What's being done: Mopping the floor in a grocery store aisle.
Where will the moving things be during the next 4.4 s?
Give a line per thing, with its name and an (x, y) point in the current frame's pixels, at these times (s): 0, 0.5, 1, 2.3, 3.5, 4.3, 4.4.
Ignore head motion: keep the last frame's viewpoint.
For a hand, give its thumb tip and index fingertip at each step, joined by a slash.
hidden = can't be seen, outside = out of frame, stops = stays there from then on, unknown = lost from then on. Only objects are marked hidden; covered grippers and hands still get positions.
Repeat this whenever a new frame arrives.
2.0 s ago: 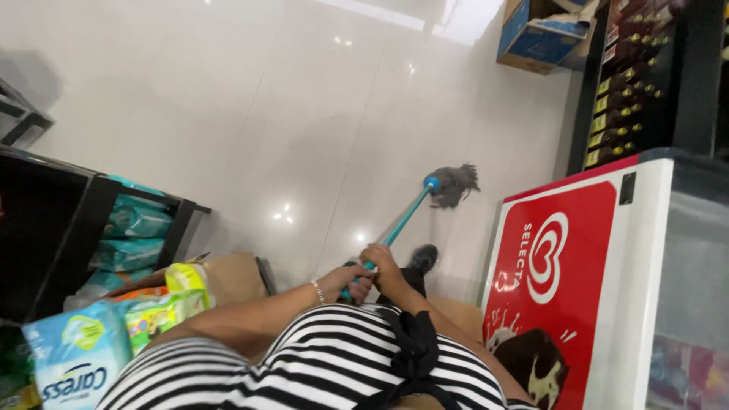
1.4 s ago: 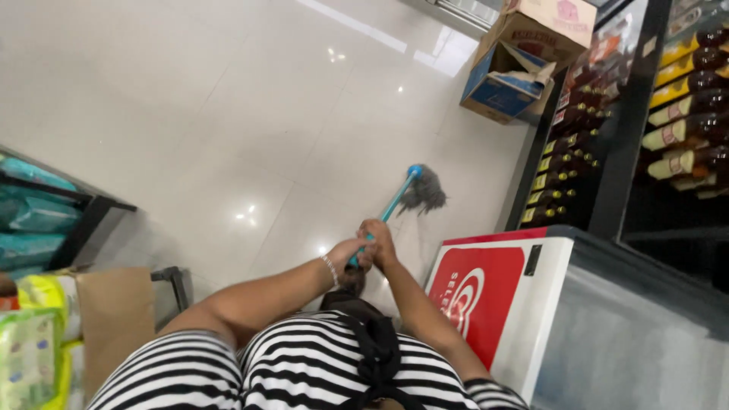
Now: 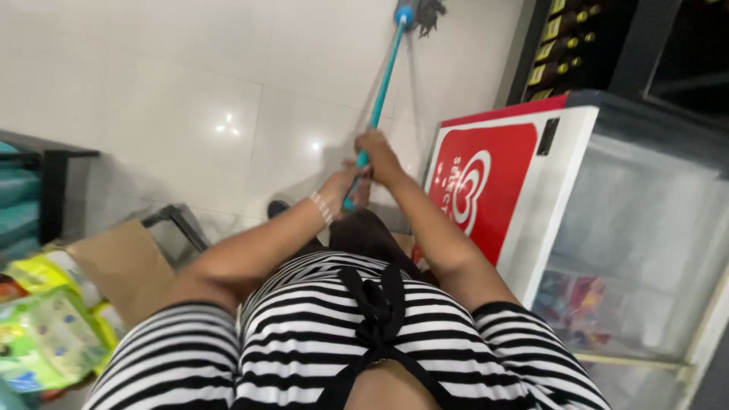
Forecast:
teal-handled mop with gray strings: (384, 85) (390, 148) (472, 68) outside outside outside outside
left hand: (366, 166)/(362, 175) (337, 232)/(316, 237) (430, 125)/(430, 128) (388, 31)/(382, 28) outside outside outside
right hand: (358, 150)/(361, 149) (322, 218)/(327, 215) (421, 109)/(427, 111) (380, 8)/(380, 0) outside outside outside

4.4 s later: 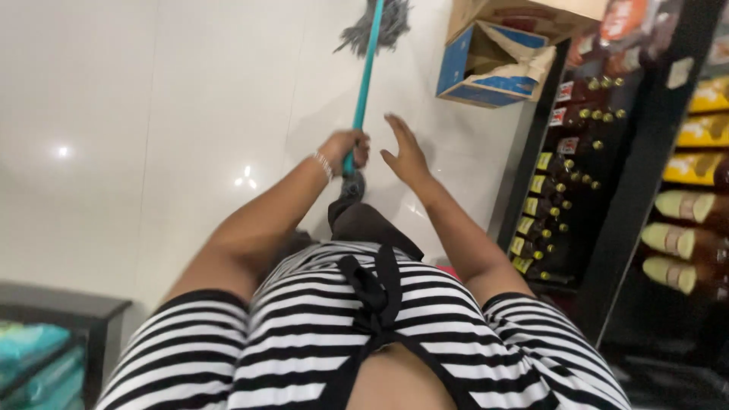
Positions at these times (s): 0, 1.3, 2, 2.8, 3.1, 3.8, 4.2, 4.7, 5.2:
teal-handled mop with gray strings: (368, 68) (382, 95) (334, 79) (232, 119) (305, 85) (286, 98) (130, 165) (66, 200) (2, 157)
left hand: (365, 140)/(362, 147) (341, 162)/(339, 170) (314, 181)/(311, 185) (294, 187)/(289, 192) (320, 173)/(315, 178) (263, 196)/(266, 204) (202, 221)/(206, 231) (157, 189)/(160, 202) (85, 153)/(89, 158)
right hand: (381, 153)/(384, 117) (334, 168)/(340, 162) (310, 154)/(305, 153) (271, 188)/(269, 187) (310, 173)/(306, 168) (256, 182)/(263, 177) (198, 221)/(193, 214) (137, 215)/(132, 208) (94, 138)/(73, 144)

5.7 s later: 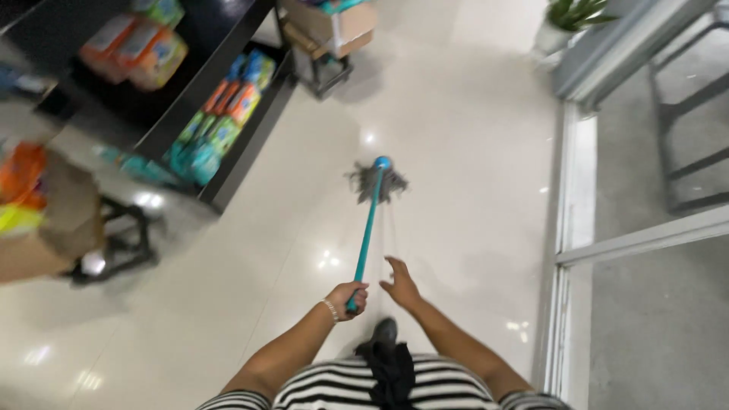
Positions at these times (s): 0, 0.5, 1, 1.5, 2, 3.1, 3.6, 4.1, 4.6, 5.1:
teal-handled mop with gray strings: (371, 219) (302, 309) (296, 321) (338, 238) (308, 302) (396, 217) (287, 315) (279, 293) (333, 183) (277, 264)
left hand: (364, 280)/(357, 287) (229, 384)/(233, 385) (274, 388)/(267, 392) (328, 284)/(326, 288) (261, 372)/(262, 376) (402, 285)/(394, 287) outside (251, 405)/outside (340, 223)/(336, 228) (262, 355)/(259, 364)
right hand: (381, 281)/(385, 257) (258, 371)/(262, 357) (273, 400)/(259, 383) (340, 365)/(333, 341) (286, 397)/(284, 387) (396, 283)/(387, 272) (252, 399)/(257, 383) (259, 368)/(262, 359) (348, 247)/(343, 223) (268, 343)/(261, 333)

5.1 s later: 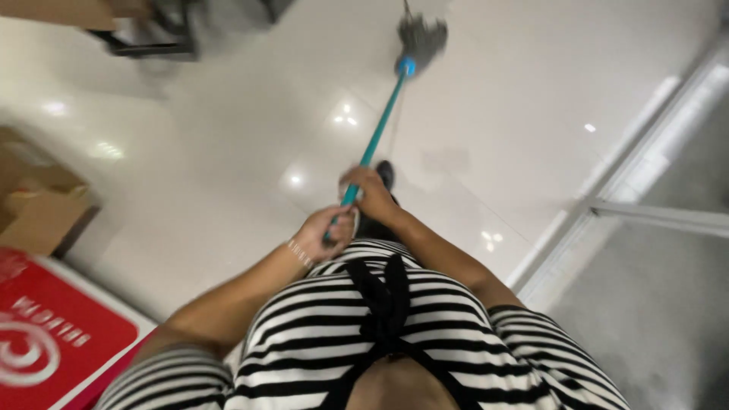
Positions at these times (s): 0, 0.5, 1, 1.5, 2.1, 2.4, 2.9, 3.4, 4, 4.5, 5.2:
teal-handled mop with gray strings: (382, 123) (343, 165) (395, 97) (398, 38) outside outside (335, 36) (424, 44) (503, 155) (467, 148) (264, 120)
left hand: (348, 209)/(345, 215) (330, 244)/(329, 248) (398, 138)/(397, 139) (376, 127)/(379, 126) (402, 9)/(398, 14) (400, 27)/(399, 36) (353, 115)/(354, 125) (408, 125)/(401, 131) (440, 178)/(431, 183) (405, 183)/(394, 186) (231, 220)/(236, 232)
right hand: (348, 197)/(344, 186) (321, 240)/(325, 234) (378, 148)/(377, 140) (376, 132)/(371, 122) (406, 106)/(399, 104) (398, 105)/(392, 109) (363, 118)/(347, 80) (389, 124)/(394, 120) (434, 176)/(442, 177) (403, 172)/(407, 169) (237, 212)/(246, 206)

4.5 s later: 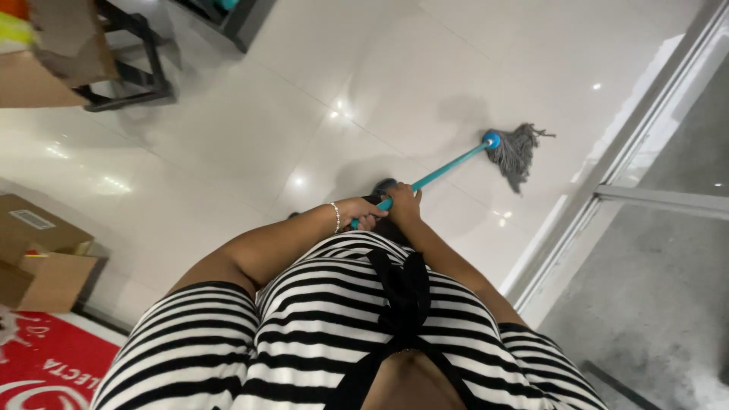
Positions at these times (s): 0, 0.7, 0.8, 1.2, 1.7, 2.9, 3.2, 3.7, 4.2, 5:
teal-handled mop with gray strings: (444, 170) (235, 179) (221, 189) (311, 225) (442, 314) (297, 185) (270, 159) (411, 166) (556, 247) (565, 334)
left hand: (386, 213)/(376, 217) (218, 283)/(225, 294) (218, 289)/(225, 301) (298, 314)/(295, 326) (376, 345)/(368, 350) (280, 280)/(270, 282) (290, 252)/(280, 254) (380, 251)/(373, 250) (470, 280)/(468, 274) (520, 308)/(527, 305)
right hand: (384, 200)/(388, 196) (225, 267)/(234, 259) (228, 273)/(236, 264) (283, 302)/(298, 291) (369, 325)/(381, 329) (274, 254)/(277, 247) (279, 235)/(271, 226) (372, 235)/(371, 233) (471, 262)/(473, 263) (504, 293)/(507, 297)

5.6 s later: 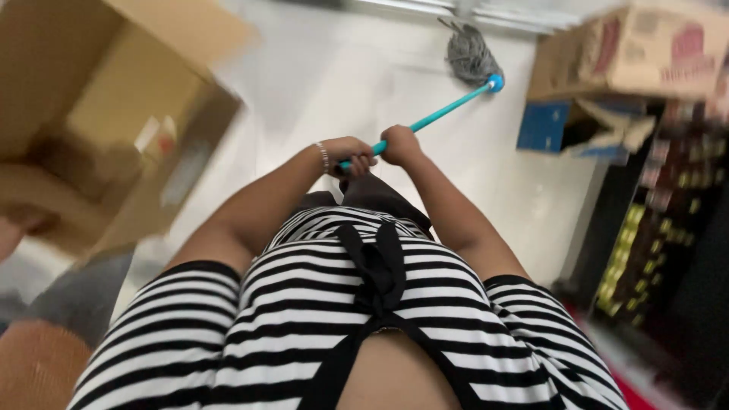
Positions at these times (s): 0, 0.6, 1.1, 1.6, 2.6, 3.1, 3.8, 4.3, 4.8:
teal-handled mop with gray strings: (439, 114) (412, 112) (273, 121) (109, 196) outside (11, 171) (64, 165) (134, 153) (42, 121)
left hand: (373, 158)/(370, 160) (366, 174)/(356, 176) (257, 213)/(250, 219) (206, 224)/(207, 234) outside (109, 165)/(121, 165) (155, 161)/(169, 169) (227, 189)/(225, 180) (138, 140)/(146, 138)
right hand: (382, 152)/(385, 150) (363, 155)/(370, 150) (255, 194)/(258, 185) (223, 230)/(185, 230) (38, 140)/(14, 141) (52, 144)/(32, 157) (178, 165)/(167, 169) (245, 168)/(239, 169) (152, 137)/(145, 137)

